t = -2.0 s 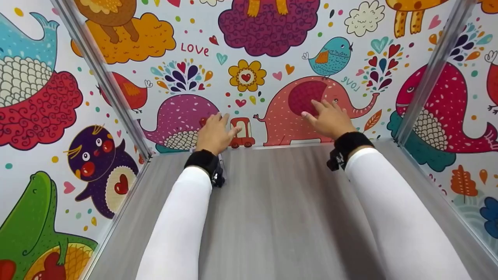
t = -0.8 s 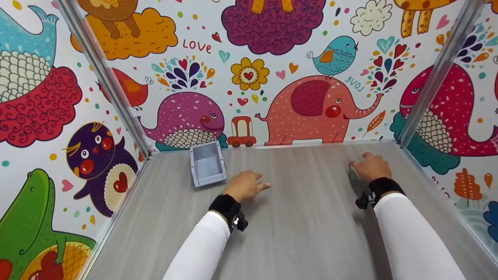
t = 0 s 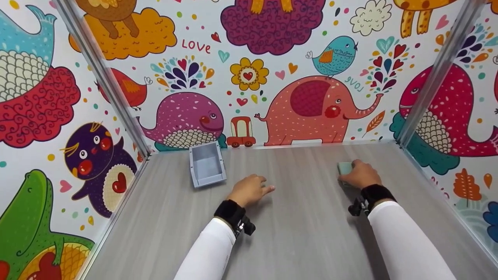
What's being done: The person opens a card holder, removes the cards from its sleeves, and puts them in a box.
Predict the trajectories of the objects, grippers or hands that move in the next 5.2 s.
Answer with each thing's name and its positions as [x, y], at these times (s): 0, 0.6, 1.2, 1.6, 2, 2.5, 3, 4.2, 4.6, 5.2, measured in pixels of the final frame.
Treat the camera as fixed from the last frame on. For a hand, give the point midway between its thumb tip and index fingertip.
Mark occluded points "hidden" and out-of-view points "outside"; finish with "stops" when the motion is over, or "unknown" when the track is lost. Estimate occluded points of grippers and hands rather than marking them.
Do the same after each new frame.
green card holder: [346, 170] [308, 178] [279, 192] stops
left hand: [269, 187] [281, 181] [279, 193] [274, 199] stops
right hand: [346, 174] [308, 181] [285, 194] [280, 197] [279, 197] [278, 196] [279, 196] [284, 195] [284, 196] [290, 194]

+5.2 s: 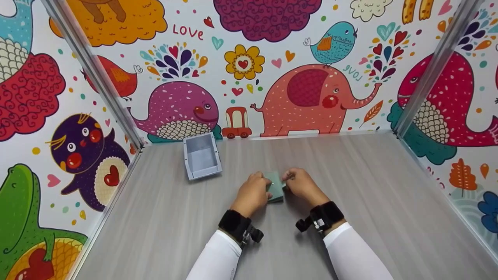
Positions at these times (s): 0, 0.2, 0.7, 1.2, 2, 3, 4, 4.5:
left hand: [271, 192] [271, 188] [269, 189] [266, 181] [264, 189] [266, 195] stops
right hand: [287, 186] [285, 181] [280, 179] [281, 180] [297, 185] [299, 189] [280, 187] [281, 188]

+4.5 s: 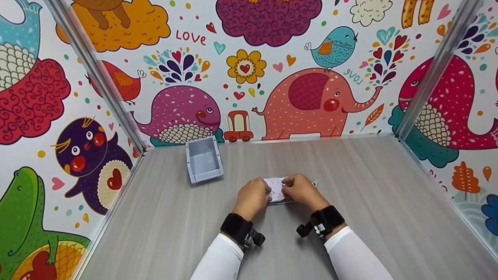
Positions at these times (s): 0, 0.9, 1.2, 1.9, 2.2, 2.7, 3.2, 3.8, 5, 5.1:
pale pink patterned card: [275, 189] [277, 190] [277, 190] [291, 179] [286, 175] [278, 172] [277, 174] [268, 168] [204, 161] [204, 161]
left hand: [269, 198] [270, 199] [270, 199] [270, 196] [271, 185] [271, 175] [273, 176] [263, 171] [206, 173] [207, 174]
right hand: [283, 191] [282, 190] [283, 192] [296, 183] [292, 179] [284, 177] [282, 178] [285, 177] [290, 191] [290, 191]

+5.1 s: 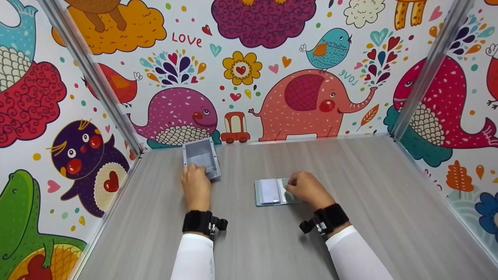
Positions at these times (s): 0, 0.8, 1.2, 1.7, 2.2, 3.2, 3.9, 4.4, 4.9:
left hand: [204, 175] [204, 180] [206, 182] [219, 168] [254, 185] [263, 195] [268, 196] stops
right hand: [287, 191] [286, 191] [286, 192] [287, 192] [287, 191] [287, 191] [287, 191] [278, 192] [277, 198]

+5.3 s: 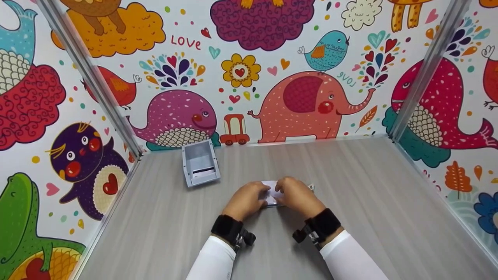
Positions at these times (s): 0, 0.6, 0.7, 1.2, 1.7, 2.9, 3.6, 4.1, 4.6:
right hand: [277, 198] [287, 191] [289, 190] [297, 192] [297, 195] [279, 196] stops

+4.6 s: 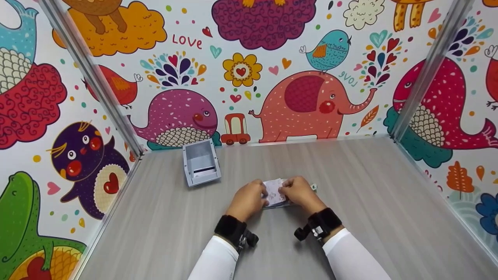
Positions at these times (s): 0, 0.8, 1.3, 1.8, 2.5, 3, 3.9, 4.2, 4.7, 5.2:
pale pink patterned card: [275, 191] [288, 183] [279, 176] [276, 175] [274, 174] [251, 162] [201, 162] [201, 163] [204, 169] [204, 168]
left hand: [267, 203] [266, 200] [266, 182] [269, 176] [269, 176] [245, 168] [203, 173] [202, 177] [204, 180] [208, 179]
right hand: [281, 194] [293, 187] [285, 182] [281, 180] [278, 180] [280, 180] [285, 186] [284, 193] stops

